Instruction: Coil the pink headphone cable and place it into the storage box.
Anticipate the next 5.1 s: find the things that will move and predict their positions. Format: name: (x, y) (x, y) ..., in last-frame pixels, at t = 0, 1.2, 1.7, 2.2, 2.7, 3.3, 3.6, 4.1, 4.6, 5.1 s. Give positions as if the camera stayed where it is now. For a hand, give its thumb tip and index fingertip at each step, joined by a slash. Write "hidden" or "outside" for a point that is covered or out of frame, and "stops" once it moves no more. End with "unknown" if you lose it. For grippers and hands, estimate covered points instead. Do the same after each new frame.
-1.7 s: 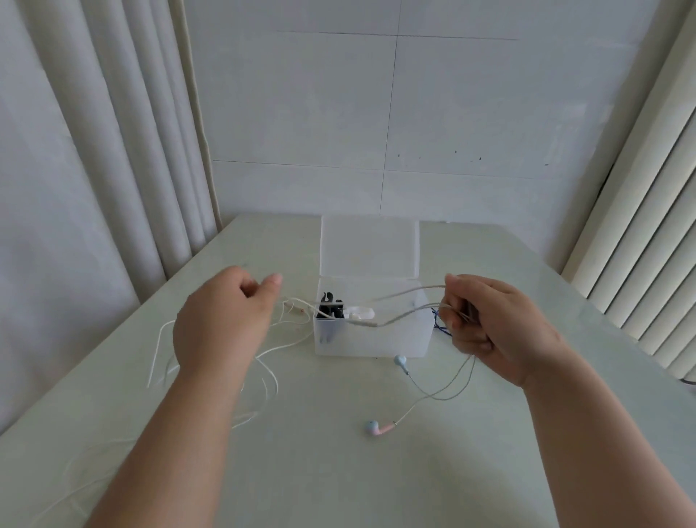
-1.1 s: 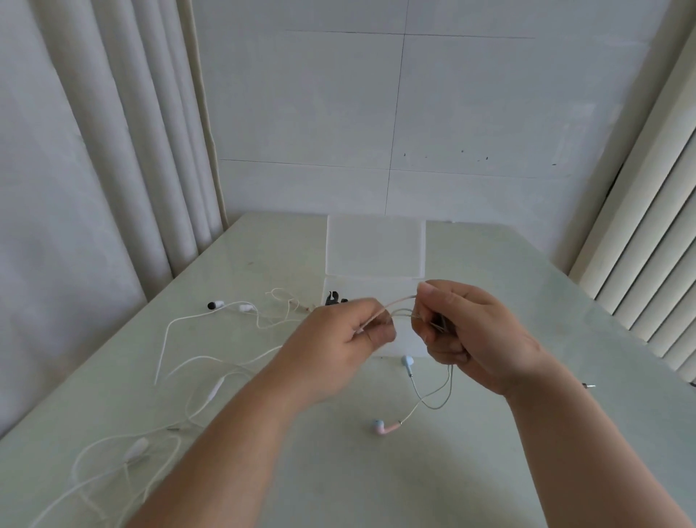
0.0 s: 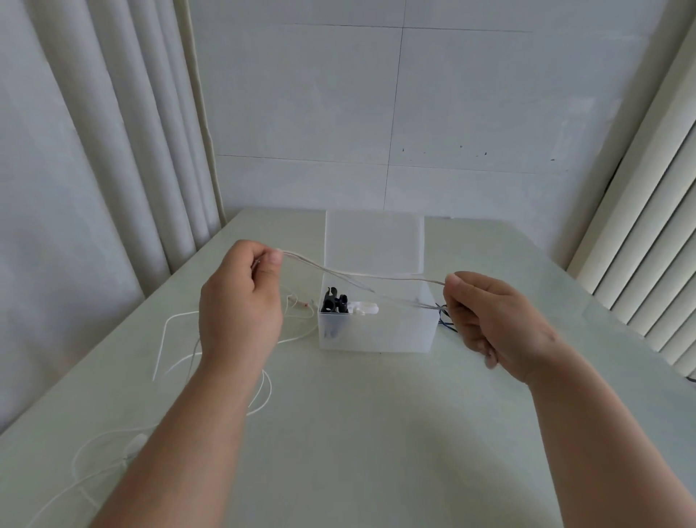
pink earphones: (353, 278) (381, 272) (376, 269) (364, 271) (367, 291) (356, 298) (363, 297) (368, 293) (346, 279) (346, 321)
left hand: (266, 249)/(269, 263) (327, 282)/(333, 287) (343, 278)/(344, 281) (341, 274)/(341, 274) (341, 273)/(343, 273) (308, 259)/(315, 264) (265, 270)/(270, 261) (289, 268)/(288, 272) (250, 238)/(262, 218) (246, 249)/(263, 244)
right hand: (446, 281)/(457, 312) (498, 253)/(481, 286) (470, 285)/(463, 295) (420, 280)/(411, 305) (374, 352)/(353, 325) (389, 341)/(377, 343) (415, 319)/(407, 334) (421, 309)/(423, 328) (409, 311)/(404, 334) (393, 338)/(387, 360)

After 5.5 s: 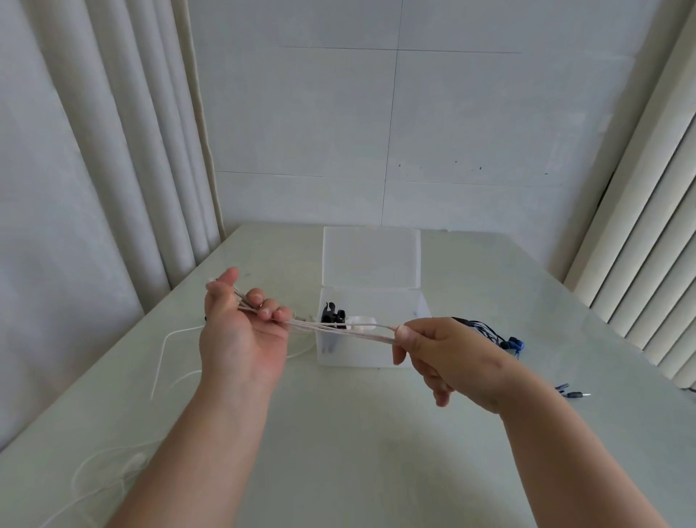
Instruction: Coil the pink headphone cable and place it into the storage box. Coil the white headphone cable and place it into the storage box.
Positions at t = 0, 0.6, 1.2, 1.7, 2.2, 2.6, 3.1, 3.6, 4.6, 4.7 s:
pink earphones: (337, 330) (341, 337) (365, 367) (373, 350) (385, 320) (375, 324) (367, 311) (364, 323) stops
white earphones: (128, 468) (128, 468) (128, 468) (128, 468) (128, 468) (128, 468) (128, 468) (128, 468) outside outside
left hand: (218, 276)/(240, 270) (263, 259)/(287, 273) (364, 328)/(350, 349) (362, 345)/(357, 334) (354, 325)/(353, 313) (339, 322)/(348, 310) (322, 310)/(330, 301) (326, 307)/(338, 304) (230, 364)/(234, 369) (202, 389)/(201, 391)
right hand: (392, 330)/(395, 363) (398, 323)/(395, 349) (385, 319)/(374, 301) (390, 302)/(385, 321) (417, 292)/(410, 311) (411, 313)/(396, 325) (404, 305)/(396, 300) (391, 307)/(377, 312) (285, 371)/(271, 364) (262, 398)/(243, 389)

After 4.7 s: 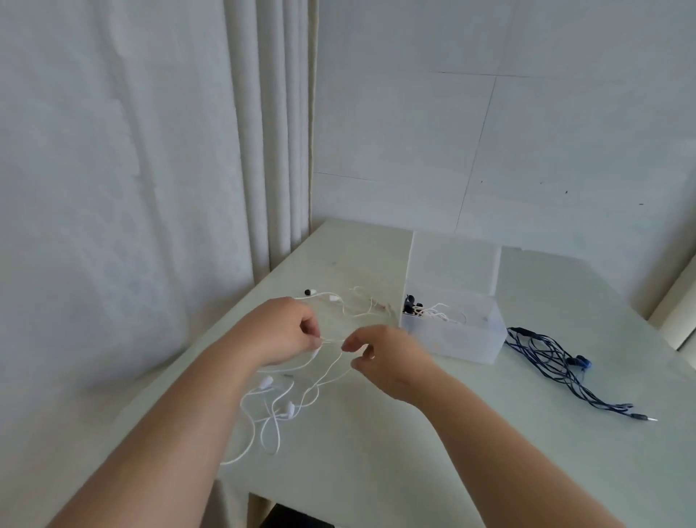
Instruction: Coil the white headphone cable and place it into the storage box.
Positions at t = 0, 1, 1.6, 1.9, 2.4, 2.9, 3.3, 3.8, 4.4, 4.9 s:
white earphones: (296, 383) (401, 339) (442, 341) (434, 341) (431, 354) (424, 341) (444, 334) (462, 346) stops
left hand: (316, 339)/(316, 340) (381, 301)/(391, 302) (402, 280)/(403, 288) (392, 262)/(407, 282) (423, 286)/(434, 300) (423, 293)/(414, 300) (417, 302)/(416, 303) (418, 276)/(416, 284) (420, 282)/(430, 283) (416, 284)/(426, 285)
right hand: (355, 357)/(341, 347) (459, 309)/(453, 316) (510, 303)/(535, 316) (512, 325)/(511, 308) (474, 301)/(449, 312) (490, 298)/(486, 306) (562, 300)/(556, 309) (520, 309)/(519, 319) (441, 336)/(442, 324) (457, 324)/(446, 334)

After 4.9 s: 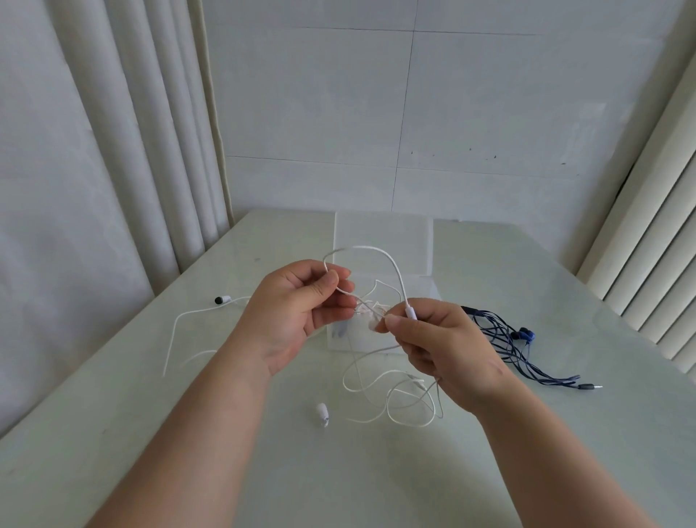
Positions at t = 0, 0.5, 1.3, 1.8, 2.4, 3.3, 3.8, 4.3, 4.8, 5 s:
white earphones: (387, 348) (382, 368) (385, 360) (384, 367) (384, 352) (386, 369) (381, 373) (384, 373) (368, 378) (367, 347)
left hand: (335, 277)/(346, 276) (354, 291)/(341, 293) (351, 278)/(352, 278) (349, 277)/(353, 277) (351, 288)/(351, 291) (332, 307)/(342, 241) (366, 298)/(382, 310) (351, 294)/(358, 306) (367, 299)/(368, 290) (360, 293)/(363, 285)
right hand: (386, 321)/(376, 334) (372, 350)/(369, 356) (376, 335)/(369, 350) (367, 337)/(371, 345) (389, 318)/(394, 313) (425, 300)/(417, 320) (420, 311)/(406, 310) (417, 315)/(418, 333) (395, 319)/(384, 330) (376, 341)/(363, 323)

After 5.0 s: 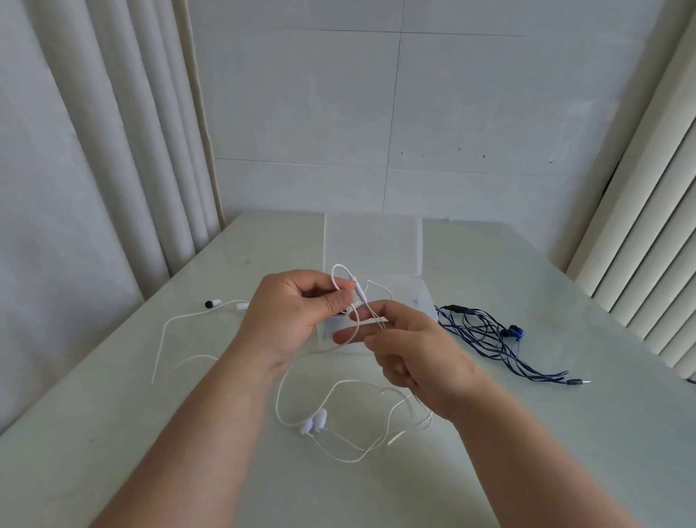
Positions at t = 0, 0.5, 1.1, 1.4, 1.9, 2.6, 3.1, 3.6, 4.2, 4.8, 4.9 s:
white earphones: (357, 348) (375, 321) (395, 304) (384, 313) (357, 315) (352, 306) (346, 299) (335, 296) (332, 289) (341, 294) (339, 293)
left hand: (349, 294)/(352, 286) (251, 251)/(254, 248) (229, 280)/(221, 250) (354, 279)/(363, 277) (314, 260)/(320, 291) (298, 252)/(303, 285) (302, 253)/(308, 286) (292, 248)/(298, 283) (282, 246)/(288, 279) (301, 254)/(313, 285) (300, 252)/(312, 284)
right hand: (366, 342)/(353, 324) (396, 340)/(398, 343) (411, 299)/(406, 315) (390, 309)/(388, 320) (418, 336)/(397, 309) (402, 313)/(393, 321) (401, 315)/(394, 324) (409, 338)/(407, 337) (417, 298)/(421, 303) (437, 333)/(418, 343) (405, 328)/(401, 355)

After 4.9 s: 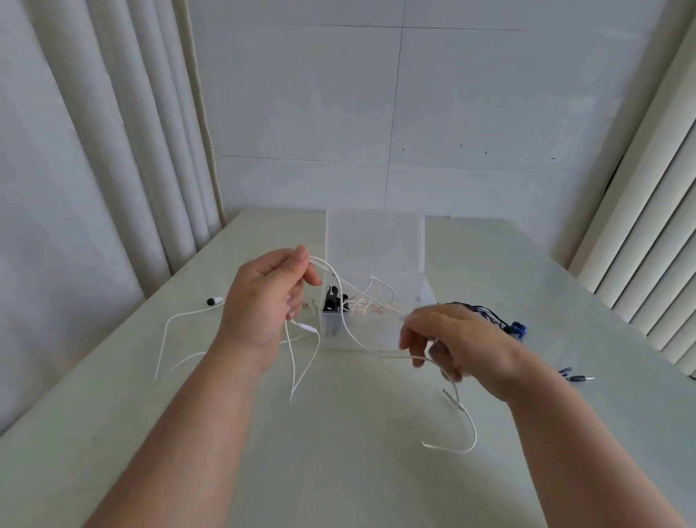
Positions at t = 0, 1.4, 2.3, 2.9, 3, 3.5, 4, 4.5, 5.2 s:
white earphones: (341, 290) (343, 316) (379, 276) (388, 311) (393, 316) (362, 310) (362, 291) (362, 295) (364, 304)
left hand: (302, 249)/(314, 281) (233, 254)/(237, 280) (346, 269)/(339, 291) (349, 325)/(350, 346) (358, 335)/(359, 353) (351, 284)/(363, 277) (346, 264)/(353, 262) (305, 263)/(309, 260) (313, 252)/(316, 268)
right hand: (408, 325)/(403, 352) (433, 319)/(432, 335) (420, 287)/(416, 301) (448, 283)/(440, 296) (446, 282)/(439, 298) (423, 296)/(408, 308) (353, 329)/(365, 338) (373, 329)/(363, 341) (386, 319)/(410, 339)

